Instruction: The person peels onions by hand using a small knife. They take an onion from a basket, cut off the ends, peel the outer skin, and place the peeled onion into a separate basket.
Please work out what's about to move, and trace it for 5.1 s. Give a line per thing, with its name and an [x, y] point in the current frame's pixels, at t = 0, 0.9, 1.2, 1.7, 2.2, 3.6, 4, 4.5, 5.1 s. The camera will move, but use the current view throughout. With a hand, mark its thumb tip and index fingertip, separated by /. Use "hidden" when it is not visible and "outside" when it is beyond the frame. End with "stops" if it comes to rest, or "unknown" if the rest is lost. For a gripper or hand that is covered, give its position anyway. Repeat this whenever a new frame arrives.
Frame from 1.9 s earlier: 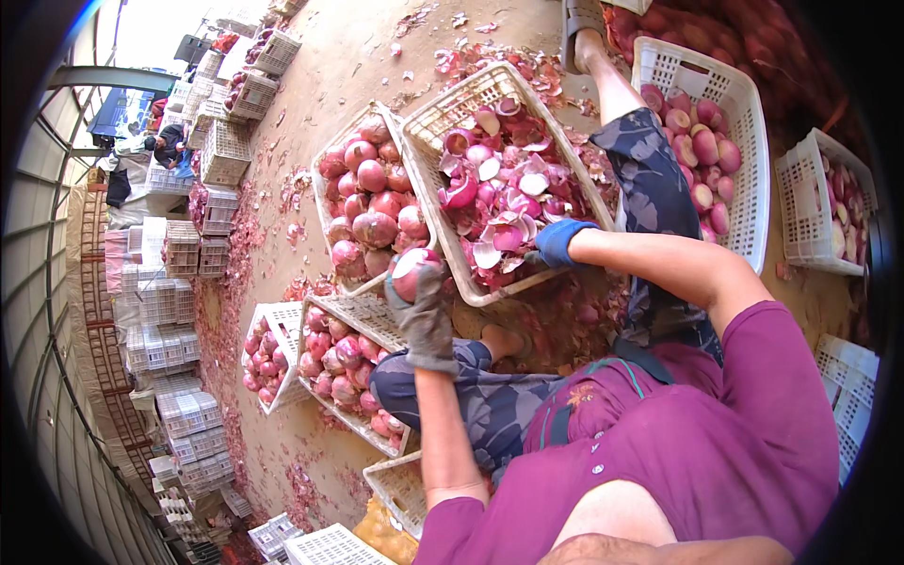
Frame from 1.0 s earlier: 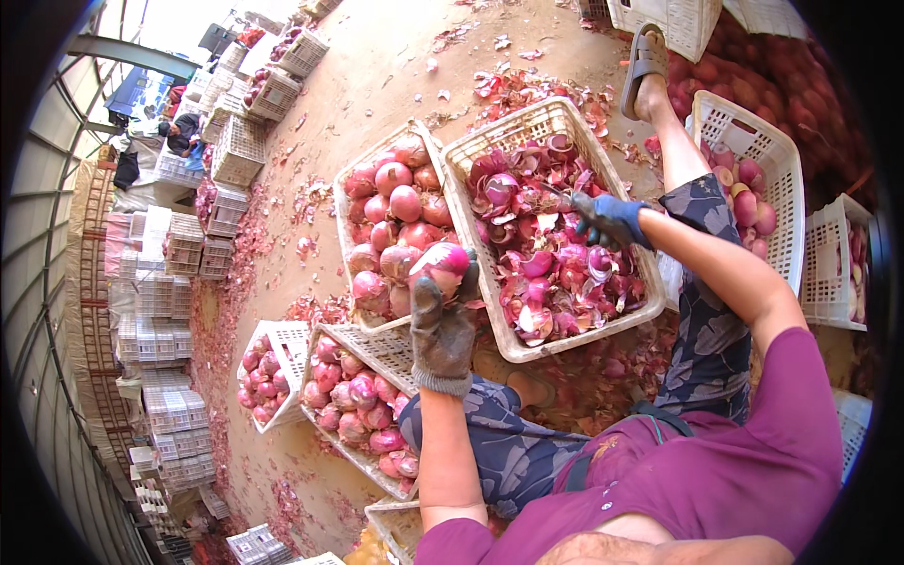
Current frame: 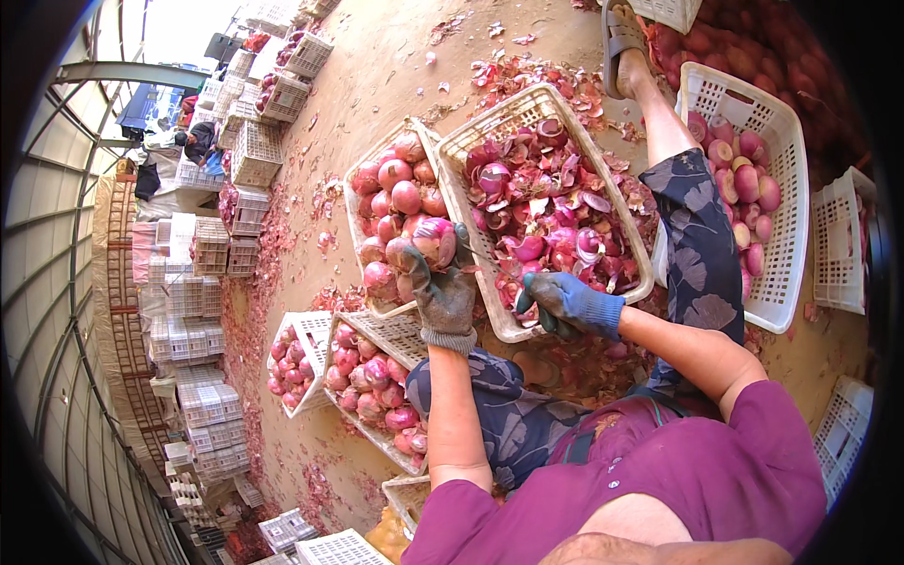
small knife: [508, 280] [510, 254] [506, 236] [492, 236] [478, 239] [470, 269] [500, 229] [514, 238] [533, 278]
red onion: [434, 243] [454, 249] [459, 252] [473, 256] [497, 258] [486, 277] [508, 266] [471, 264] [483, 247]
left hand: [408, 257]/[432, 228] [466, 252]/[437, 234] [455, 264]/[454, 241] [446, 272]/[470, 251] [475, 261]/[497, 242] [516, 275]/[514, 263] [530, 266]/[501, 251] [474, 264]/[473, 252] [508, 247]/[506, 228]
right hand: [528, 277]/[526, 311] [531, 256]/[528, 293] [534, 241]/[523, 290] [519, 255]/[507, 277] [516, 272]/[502, 241] [514, 293]/[503, 261] [526, 252]/[520, 237] [532, 249]/[530, 248] [552, 281]/[539, 324]

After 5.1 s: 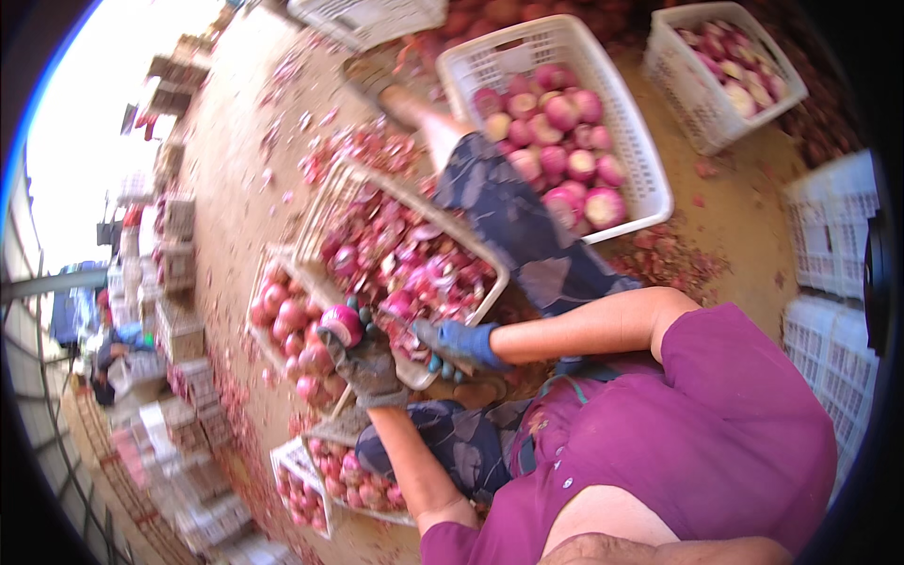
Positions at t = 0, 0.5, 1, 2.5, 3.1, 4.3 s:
small knife: [400, 323] [432, 313] [460, 304] [462, 329] [466, 368] [446, 352]
red onion: hidden hidden [507, 525] [368, 509] [447, 366] [444, 358]
left hand: [358, 314]/[352, 300] [321, 351]/[330, 321] [499, 524]/[505, 522] [359, 525]/[351, 500] [419, 366]/[438, 355] [414, 361]/[436, 359]
right hand: [415, 318]/[429, 357] [464, 298]/[469, 320] [474, 309]/[479, 311] [483, 340]/[490, 336] [487, 373]/[497, 375] [459, 356]/[480, 364]

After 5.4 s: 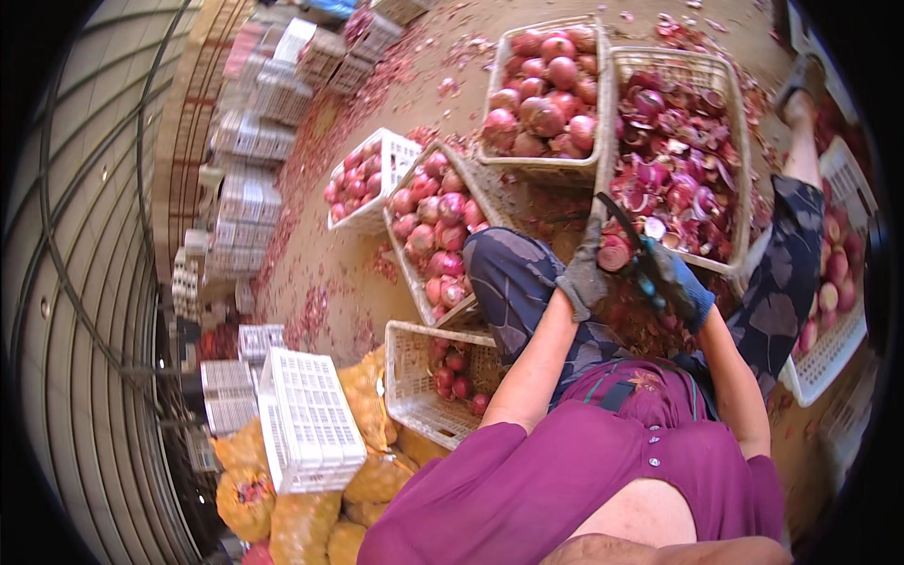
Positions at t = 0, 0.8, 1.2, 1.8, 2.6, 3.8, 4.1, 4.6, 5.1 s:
small knife: [621, 222] [637, 264] [641, 274] [628, 255] [628, 239] [633, 185] [645, 175] [654, 191] [654, 150]
red onion: [613, 253] [622, 249] [621, 250] [622, 251] [618, 251] [603, 155] [598, 146] [622, 153] [630, 178]
left hand: [590, 218]/[627, 223] [640, 258]/[603, 205] [631, 265]/[601, 208] [628, 265]/[605, 211] [632, 261]/[615, 221] [586, 151]/[605, 142] [579, 143]/[603, 139] [617, 156]/[619, 139] [607, 182]/[632, 175]
right hand: [651, 241]/[636, 256] [649, 266]/[641, 269] [649, 283]/[644, 286] [634, 256]/[636, 275] [636, 254]/[634, 275] [653, 210]/[625, 244] [668, 206]/[635, 234] [672, 202]/[640, 232] [676, 185]/[646, 209]

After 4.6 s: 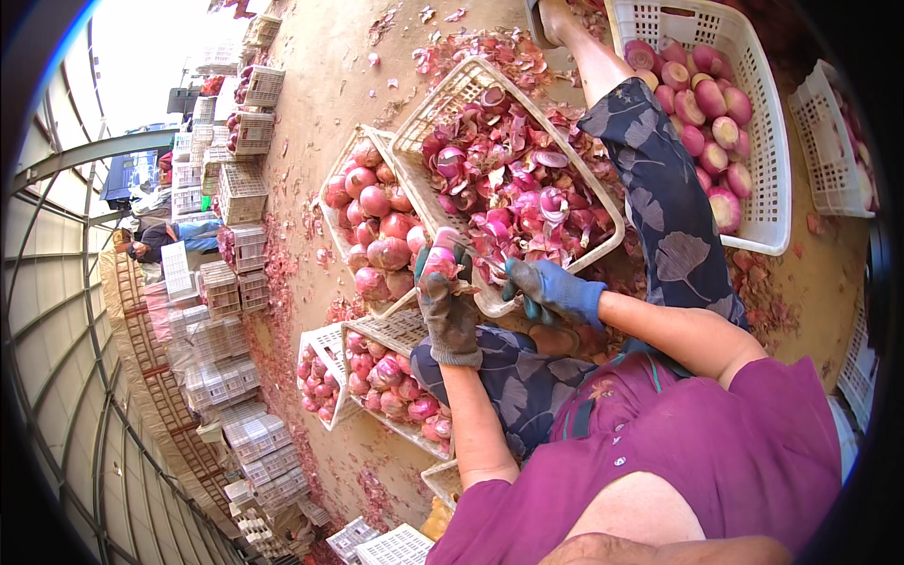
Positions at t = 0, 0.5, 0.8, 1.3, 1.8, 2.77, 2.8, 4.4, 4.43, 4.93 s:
small knife: [490, 264] [458, 241] [457, 235] [470, 228] [451, 252] [473, 254] [472, 257] [521, 209] [525, 207] [527, 217]
red onion: [439, 266] [464, 275] [472, 273] [471, 276] [484, 285] [481, 288] [480, 290] [481, 234] [497, 210] hidden
left hand: [433, 278]/[432, 250] [446, 301]/[465, 266] [454, 287]/[477, 261] [454, 282]/[470, 263] [463, 282]/[494, 261] [486, 269]/[495, 271] [486, 270]/[493, 271] [470, 224]/[476, 208] [493, 198]/[497, 183] [409, 369]/[411, 347]
right hand: [508, 263]/[511, 301] [494, 254]/[494, 288] [502, 249]/[500, 280] [511, 238]/[499, 275] [500, 259]/[497, 284] [508, 285]/[501, 264] [508, 285]/[503, 264] [514, 241]/[523, 245] [516, 237]/[523, 243] [527, 239]/[528, 235]

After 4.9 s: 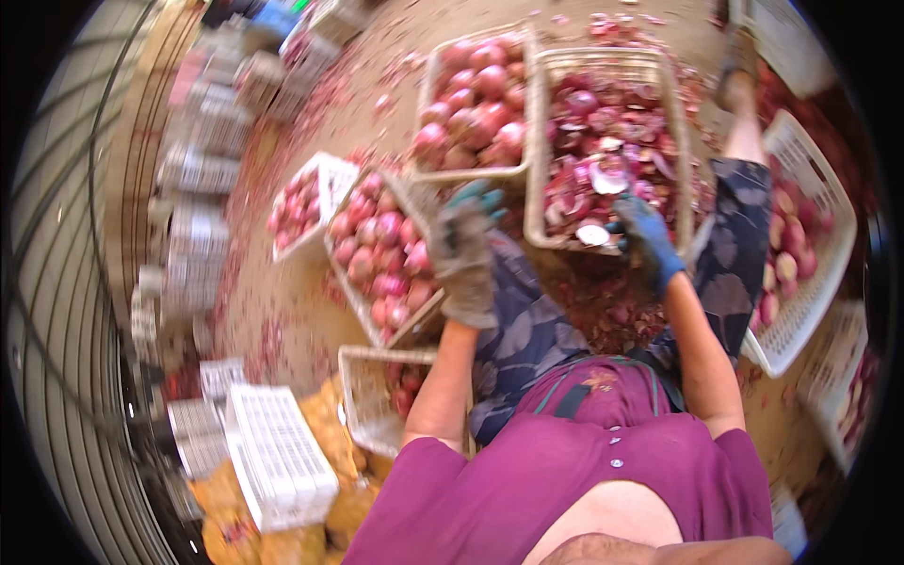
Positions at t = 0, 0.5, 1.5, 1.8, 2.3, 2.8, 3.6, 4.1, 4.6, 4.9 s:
small knife: [622, 188] [617, 196] [625, 213] [601, 217] [604, 147] [597, 269] [569, 266] [571, 226] [577, 212] [597, 223]
red onion: hidden hidden [412, 402] [390, 401] [370, 275] [552, 259] [563, 262] [554, 255] [557, 258] [548, 243]
left hand: [471, 220]/[479, 205] [427, 431]/[428, 434] [408, 397]/[406, 399] [378, 406]/[391, 386] [339, 291]/[363, 258] [542, 237]/[547, 248] [557, 243]/[544, 255] [548, 259]/[523, 232] [535, 235]/[562, 239] [573, 249]/[532, 215]
right hand: [618, 201]/[616, 201] [632, 229]/[623, 218] [628, 248]/[629, 243] [613, 257]/[616, 249] [602, 174]/[612, 183] [606, 284]/[599, 293] [578, 276]/[576, 289] [586, 247]/[573, 259] [613, 235]/[582, 240] [604, 229]/[594, 239]

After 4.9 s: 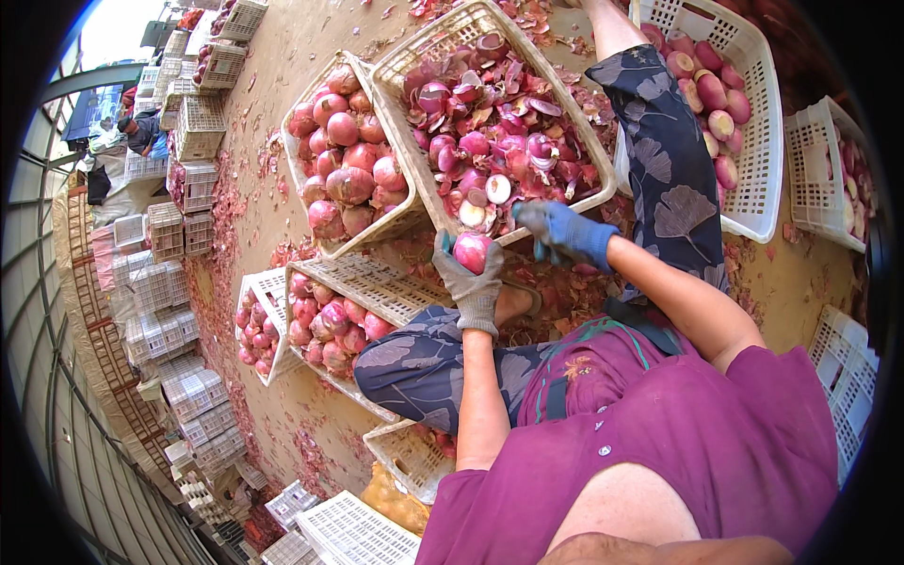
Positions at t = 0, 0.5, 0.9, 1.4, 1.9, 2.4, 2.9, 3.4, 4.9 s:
small knife: [506, 210] [500, 256] [500, 248] [491, 241] [493, 260] [475, 274] [487, 286] [490, 283] [495, 248]
red onion: [472, 253] [488, 259] [492, 257] [450, 263] [447, 274] [442, 274] [436, 270] [438, 270] [478, 279]
left hand: [498, 246]/[442, 233] [512, 270]/[450, 239] [513, 267]/[458, 240] [461, 267]/[445, 250] [426, 294]/[434, 255] [421, 289]/[433, 254] [411, 286]/[433, 249] [446, 268]/[428, 255] [435, 279]/[459, 257]
right hand: [514, 214]/[513, 224] [531, 272]/[534, 267] [508, 255]/[523, 265] [506, 252]/[521, 269] [523, 269]/[518, 294] [514, 286]/[514, 311] [521, 298]/[520, 310] [514, 287]/[513, 297] [534, 254]/[537, 244]

